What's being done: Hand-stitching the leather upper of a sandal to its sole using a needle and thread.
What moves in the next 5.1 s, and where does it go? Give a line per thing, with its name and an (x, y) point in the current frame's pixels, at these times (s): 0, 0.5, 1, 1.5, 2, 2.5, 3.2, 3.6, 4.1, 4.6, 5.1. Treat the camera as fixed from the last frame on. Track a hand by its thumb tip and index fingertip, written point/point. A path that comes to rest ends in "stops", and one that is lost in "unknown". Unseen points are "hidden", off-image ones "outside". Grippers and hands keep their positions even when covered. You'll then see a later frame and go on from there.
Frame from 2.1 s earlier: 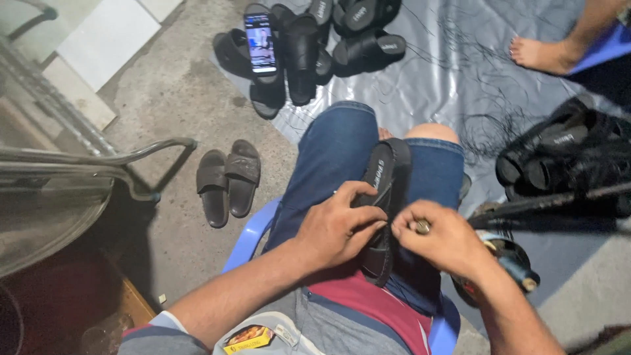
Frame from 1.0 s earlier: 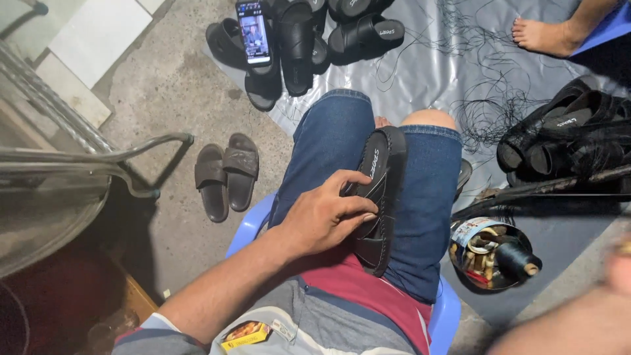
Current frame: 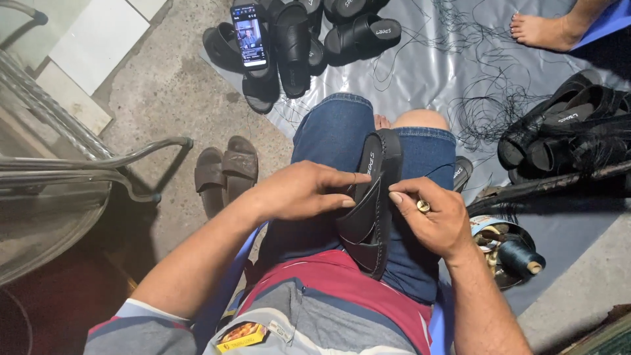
black cross-strap sandal: (372, 202) (369, 202) (373, 205) (370, 199) (369, 197) (368, 197) (373, 189) (366, 187) (364, 189) (364, 193) (375, 193)
stitching awl: (422, 205) (456, 213) (418, 204) (382, 195) (380, 191) (380, 190) (381, 195) (382, 197) (368, 198) (378, 194) (379, 191)
black stitching thread: (357, 179) (408, 205) (410, 213) hidden hidden hidden hidden hidden hidden hidden hidden
left hand: (353, 203)/(368, 177) (324, 181)/(335, 180) (368, 221)/(374, 175) (361, 201)/(363, 197) (361, 199)/(364, 195) (359, 199)/(364, 197) (382, 218)/(374, 216) (377, 215)/(372, 214) (368, 219)/(372, 215) (326, 201)/(331, 202) (361, 196)/(362, 180)
right hand: (395, 191)/(390, 184) (429, 213)/(423, 207) (447, 227)/(428, 200) (410, 205)/(384, 191) (412, 205)/(384, 190) (413, 205)/(381, 189) (405, 222)/(391, 196) (404, 206)/(384, 195) (388, 204)/(381, 199) (398, 211)/(386, 196) (395, 208)/(386, 193)

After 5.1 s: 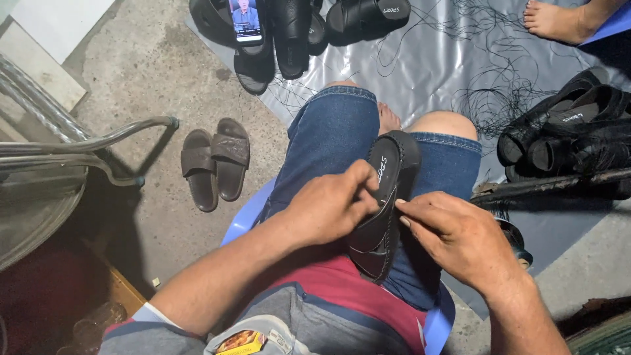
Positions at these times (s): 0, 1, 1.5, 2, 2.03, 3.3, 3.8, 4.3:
black cross-strap sandal: (384, 204) (388, 214) (384, 215) (381, 219) (381, 218) (382, 219) (382, 229) (382, 229)
stitching awl: (388, 202) (449, 234) (404, 226) hidden hidden (443, 232) (445, 232) (465, 238)
black stitching thread: hidden (414, 218) (393, 224) (413, 214) (416, 215) (374, 192) (327, 175) hidden
left hand: (368, 206)/(371, 189) (404, 221)/(408, 214) (380, 244)/(385, 235) (367, 234)/(375, 229) (367, 236)/(375, 230) (356, 212)/(383, 192) (275, 146)/(270, 164) (343, 191)/(371, 134)
right hand: (405, 223)/(396, 206) (422, 234)/(427, 191) (402, 229)/(405, 215) outside outside (416, 216)/(409, 206) (422, 219)/(415, 208) (427, 229)/(441, 195)

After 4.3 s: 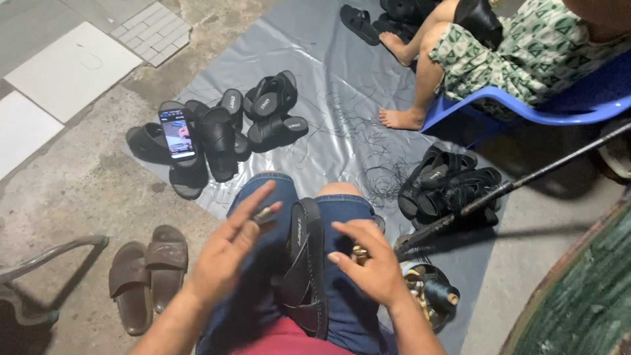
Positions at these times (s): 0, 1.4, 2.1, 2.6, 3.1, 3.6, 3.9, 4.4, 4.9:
stitching awl: (359, 253) (313, 252) (308, 249) (306, 249) (305, 248) (304, 248) (305, 249) (325, 253) (347, 258)
left hand: (256, 224)/(271, 189) (302, 269)/(296, 252) (299, 262)/(297, 258) (305, 263)/(303, 256) (274, 266)/(277, 260) (288, 247)/(293, 237) (286, 258)/(305, 229) (319, 263)/(323, 233) (323, 260)/(318, 242)
right hand: (334, 256)/(335, 227) (335, 261)/(316, 249) (332, 259)/(310, 246) (324, 259)/(310, 253) (322, 260)/(314, 252) (317, 260)/(310, 251) (316, 263)/(307, 251) (363, 260)/(338, 237) (352, 258)/(327, 237)

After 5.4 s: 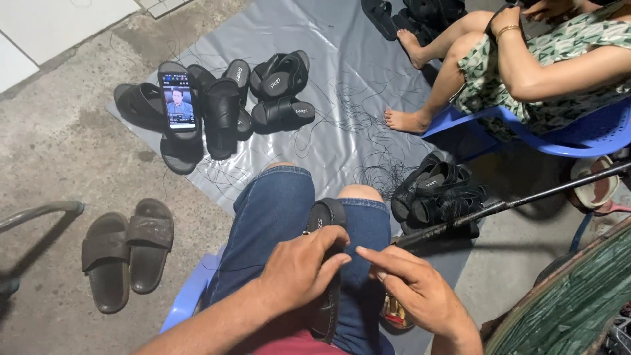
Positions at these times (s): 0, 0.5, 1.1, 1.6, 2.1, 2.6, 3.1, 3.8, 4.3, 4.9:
black cross-strap sandal: (325, 268) (332, 271) (337, 278) (336, 276) (339, 276) (330, 273) (325, 270) stops
stitching awl: (379, 274) (376, 273) (371, 271) (359, 278) (461, 283) (370, 266) (369, 271) (350, 262) (338, 257) hidden
left hand: (347, 257)/(342, 242) (348, 266)/(351, 262) (334, 278)/(332, 274) (332, 288)/(330, 283) (313, 268)/(328, 248) (277, 236)/(283, 253) (300, 268)/(326, 248) (196, 216)/(173, 218) (329, 280)/(323, 262) (324, 271)/(321, 266)
right hand: (385, 273)/(359, 251) (352, 283)/(353, 234) (354, 263)/(367, 279) (341, 285)/(340, 286) (444, 262)/(445, 246) (351, 255)/(346, 251) (348, 258)/(343, 256) (383, 283)/(364, 264) (362, 270)/(340, 255) (364, 267)/(338, 254)

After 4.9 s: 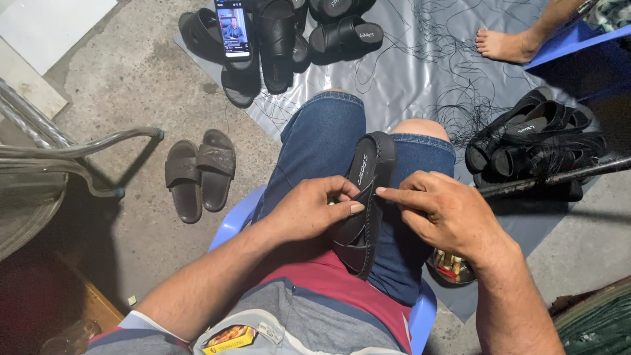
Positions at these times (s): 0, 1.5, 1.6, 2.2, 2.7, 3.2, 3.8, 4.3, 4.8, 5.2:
black cross-strap sandal: (362, 204) (360, 185) (361, 185) (360, 193) (369, 197) (368, 201) (374, 201) (371, 206) stops
stitching awl: hidden (369, 194) (368, 193) (372, 192) hidden hidden (422, 219) (423, 221) (424, 222) (418, 209)
black stitching thread: hidden hidden hidden hidden hidden (404, 225) (385, 207) (369, 195) (352, 181) (336, 170)
left hand: (360, 207)/(359, 202) (368, 210)/(367, 204) (367, 210)/(368, 202) (325, 199)/(326, 204) (359, 199)/(362, 184) (361, 188)/(388, 178) (373, 208)/(378, 201) (359, 218)/(370, 212) (337, 203)/(349, 188) (295, 165)/(306, 177)
right hand: (407, 208)/(379, 191) (390, 203)/(375, 191) (389, 205)/(376, 193) (391, 211)/(380, 195) (390, 211)/(382, 192) (455, 218)/(427, 185) (398, 210)/(395, 209) (426, 225)/(422, 221) (409, 217)/(415, 192) (400, 197)/(401, 195)

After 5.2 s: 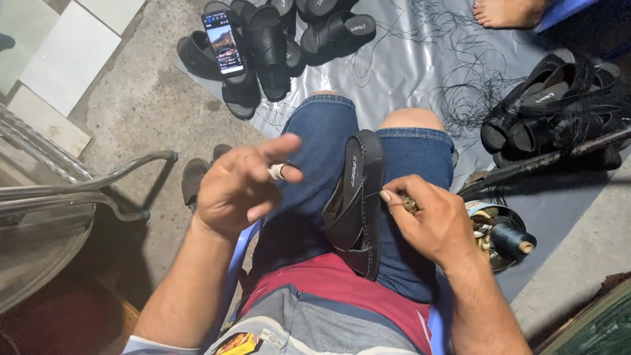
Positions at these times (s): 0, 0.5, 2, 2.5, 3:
stitching awl: (407, 203) (407, 203) hidden (354, 194) (359, 193)
black stitching thread: (314, 175) (371, 192) hidden hidden hidden
left hand: (264, 177)/(279, 187) (334, 200)/(356, 178) (358, 210)/(354, 204) (334, 210)/(339, 202) (339, 203)/(348, 199)
right hand: (388, 193)/(389, 190) (383, 192)/(386, 194) (379, 214)/(366, 191) (367, 211)/(367, 194) (373, 208)/(366, 192)

